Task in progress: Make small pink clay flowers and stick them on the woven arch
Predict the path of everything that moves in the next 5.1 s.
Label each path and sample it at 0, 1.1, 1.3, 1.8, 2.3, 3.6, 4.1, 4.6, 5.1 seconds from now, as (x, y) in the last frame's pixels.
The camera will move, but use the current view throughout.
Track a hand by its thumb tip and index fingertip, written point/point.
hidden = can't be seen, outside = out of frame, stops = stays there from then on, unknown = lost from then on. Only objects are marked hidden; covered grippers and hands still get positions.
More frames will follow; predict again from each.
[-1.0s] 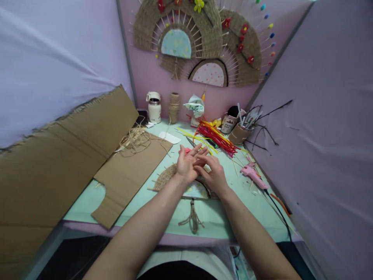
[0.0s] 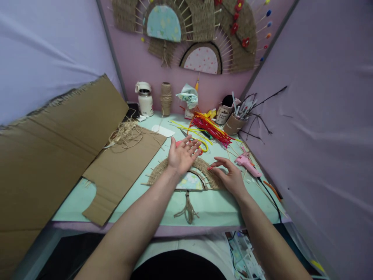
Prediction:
left hand: (172, 136)/(191, 136) (172, 136)/(191, 135) (172, 136)/(191, 135) (173, 136)/(191, 135) (173, 136)/(191, 136) (171, 135)/(184, 136) (172, 135)/(184, 135) (172, 136)/(184, 136) (165, 134)/(176, 133)
right hand: (213, 167)/(214, 158) (210, 170)/(208, 162) (213, 170)/(209, 162) (217, 170)/(210, 164) (215, 172)/(209, 170) (217, 173)/(211, 171) (216, 176)/(209, 171) (215, 176)/(209, 173) (230, 158)/(227, 150)

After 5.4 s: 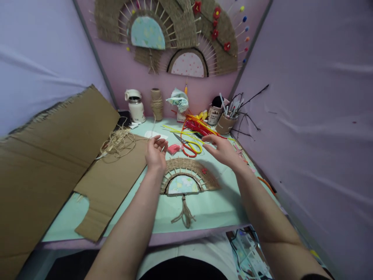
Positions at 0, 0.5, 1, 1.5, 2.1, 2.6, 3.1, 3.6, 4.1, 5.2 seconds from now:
small plastic bag of pink clay: (173, 149) (172, 148) (173, 147) (175, 144) (180, 145) (181, 147) (182, 147) (183, 150) stops
left hand: (155, 137)/(159, 137) (177, 147)/(171, 143) (178, 149)/(170, 142) (181, 147)/(177, 140) (184, 149)/(180, 139) (186, 149)/(184, 138) (185, 148)/(185, 141) (188, 150)/(188, 142) (188, 151)/(187, 143) (187, 152)/(186, 146)
right hand: (204, 144)/(201, 141) (182, 147)/(182, 146) (182, 146)/(181, 142) (190, 134)/(190, 135) (192, 140)/(190, 140) (191, 141)/(190, 142) (191, 143)/(189, 144) (187, 146)/(186, 147) (186, 147)/(185, 150) (188, 150)/(191, 152)

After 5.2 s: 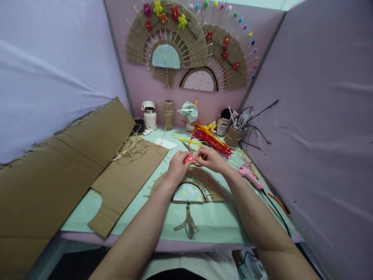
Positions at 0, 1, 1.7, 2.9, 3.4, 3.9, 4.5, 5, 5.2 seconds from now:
small plastic bag of pink clay: (189, 159) (171, 159) stops
left hand: (194, 160)/(193, 154) (194, 154)/(193, 158) (192, 155)/(190, 155) (194, 156)/(193, 153) (199, 161)/(196, 153) (199, 160)/(194, 153) (201, 161)/(197, 158) (206, 191)/(206, 188) (205, 189)/(209, 185)
right hand: (195, 159)/(198, 160) (192, 156)/(192, 157) (191, 158)/(190, 151) (206, 152)/(203, 153) (200, 158)/(195, 156) (198, 160)/(196, 161) (207, 155)/(206, 156) (183, 151)/(181, 152) (177, 154)/(175, 155)

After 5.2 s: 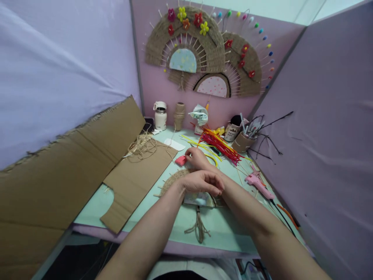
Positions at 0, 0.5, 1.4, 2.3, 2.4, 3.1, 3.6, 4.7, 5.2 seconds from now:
left hand: (222, 194)/(223, 190) (222, 190)/(224, 186) (221, 181)/(221, 179) (186, 152)/(200, 151) (185, 152)/(200, 151) (177, 151)/(194, 147) stops

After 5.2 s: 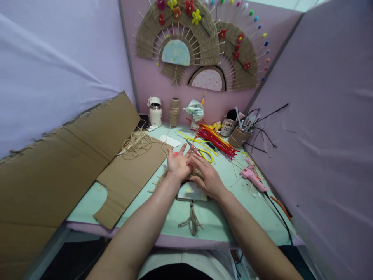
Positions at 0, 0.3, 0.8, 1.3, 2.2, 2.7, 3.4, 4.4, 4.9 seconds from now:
tiny pink clay petal: hidden hidden hidden (188, 165) (219, 176) (215, 178) hidden hidden (218, 180)
left hand: (170, 147)/(188, 144) (170, 147)/(187, 144) (176, 146)/(193, 142) (174, 146)/(190, 143) (182, 145)/(198, 147) (200, 152)/(206, 157) (213, 181)/(217, 183) stops
right hand: (188, 181)/(186, 159) (188, 182)/(186, 159) (188, 181)/(191, 155) (192, 172)/(190, 156) (223, 177)/(225, 167) (219, 180)/(219, 171) (220, 180)/(220, 171) (220, 182)/(220, 172) (224, 185)/(220, 175)

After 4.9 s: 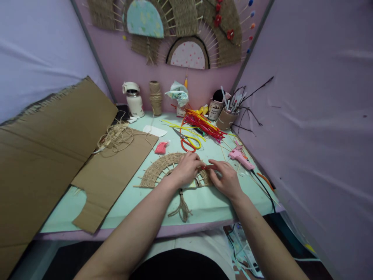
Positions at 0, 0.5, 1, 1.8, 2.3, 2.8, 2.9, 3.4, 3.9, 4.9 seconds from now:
small plastic bag of pink clay: (162, 148) (162, 148) (162, 148) (162, 148) (162, 148) (162, 148) (162, 148) (166, 144) (182, 144) (186, 146)
left hand: (199, 167)/(206, 167) (199, 166)/(205, 166) (197, 164)/(203, 164) (194, 162)/(200, 162) (194, 162)/(200, 162) (188, 157)/(194, 155) (180, 150)/(183, 145) (167, 145)/(165, 134) (180, 145)/(182, 133) (184, 147)/(188, 141)
right hand: (211, 170)/(207, 161) (210, 171)/(205, 163) (211, 170)/(208, 162) (207, 173)/(202, 167) (210, 171)/(205, 165) (217, 165)/(214, 156) (215, 157)/(214, 147) (196, 140)/(194, 137) (194, 142)/(191, 144) (190, 148)/(187, 149)

